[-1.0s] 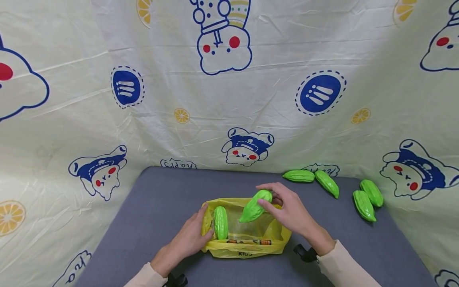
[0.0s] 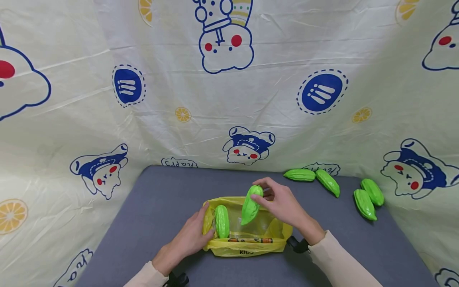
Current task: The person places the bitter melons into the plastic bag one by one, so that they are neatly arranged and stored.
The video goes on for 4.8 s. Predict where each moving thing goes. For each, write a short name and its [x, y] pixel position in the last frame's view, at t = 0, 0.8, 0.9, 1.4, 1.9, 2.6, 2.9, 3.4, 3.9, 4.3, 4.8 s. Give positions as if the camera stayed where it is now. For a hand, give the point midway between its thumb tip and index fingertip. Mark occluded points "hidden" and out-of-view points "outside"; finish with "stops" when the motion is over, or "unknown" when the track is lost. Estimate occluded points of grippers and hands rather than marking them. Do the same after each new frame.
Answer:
green bitter melon: [251, 205] [246, 207] [246, 207] [241, 210] [239, 214] [235, 221] stops
right hand: [260, 190] [252, 191] [251, 192] [245, 195] [242, 199] [239, 207] [241, 207] [241, 204] [244, 199] [249, 193] [257, 188]

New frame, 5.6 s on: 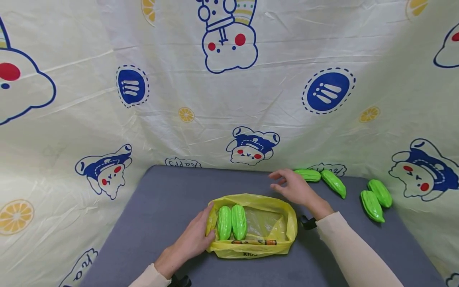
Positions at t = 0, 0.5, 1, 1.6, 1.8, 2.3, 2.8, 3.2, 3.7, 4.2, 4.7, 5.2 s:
green bitter melon: [307, 175] [307, 175] [307, 175] [307, 175] [307, 175] [307, 175] [303, 177] [305, 180] [298, 184] [299, 185] [298, 183] [297, 181]
right hand: [276, 181] [286, 177] [296, 175] [306, 176] [307, 175] [308, 176] [311, 177] [310, 180] [306, 183] [306, 184] [305, 182] [305, 179]

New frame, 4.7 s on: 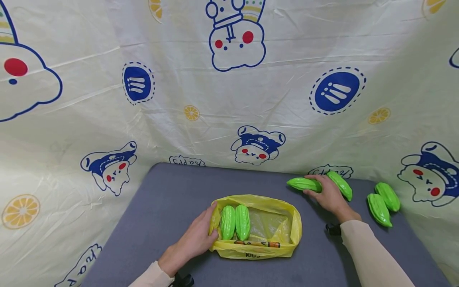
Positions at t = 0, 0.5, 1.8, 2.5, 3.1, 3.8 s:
green bitter melon: [304, 184] [303, 182] [301, 177] [299, 177] [296, 176] [293, 177]
right hand: [311, 183] [310, 180] [309, 175] [306, 175] [303, 174] [301, 175]

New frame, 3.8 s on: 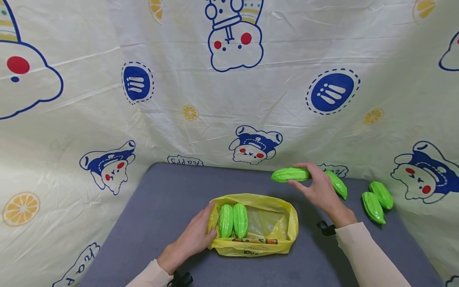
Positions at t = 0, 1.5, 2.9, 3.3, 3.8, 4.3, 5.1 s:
green bitter melon: [290, 175] [283, 182] [273, 192] [271, 195] [268, 199] [265, 202] [263, 206]
right hand: [298, 174] [290, 178] [280, 183] [280, 186] [275, 190] [272, 192] [268, 194]

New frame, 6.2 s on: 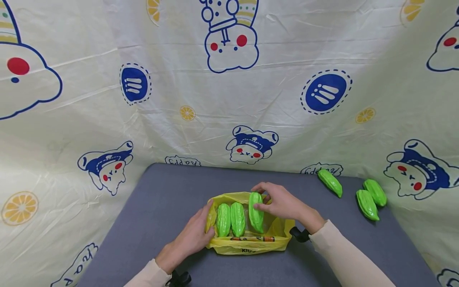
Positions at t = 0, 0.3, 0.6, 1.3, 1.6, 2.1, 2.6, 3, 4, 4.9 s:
right hand: [260, 198] [258, 199] [256, 201] [255, 206] [256, 207] [259, 204] [271, 193] [284, 184] [325, 175] [331, 185]

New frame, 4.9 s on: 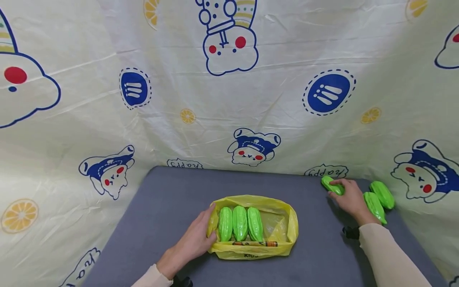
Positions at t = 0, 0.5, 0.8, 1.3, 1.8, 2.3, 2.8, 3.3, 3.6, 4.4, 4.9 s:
green bitter melon: [334, 187] [329, 193] [327, 196] [325, 197] [321, 196] [316, 195] [312, 195] [309, 196] [306, 196] [301, 198] [300, 199]
right hand: [336, 188] [333, 188] [330, 188] [327, 188] [323, 187] [318, 186] [314, 186] [310, 186] [308, 186] [303, 189] [302, 188]

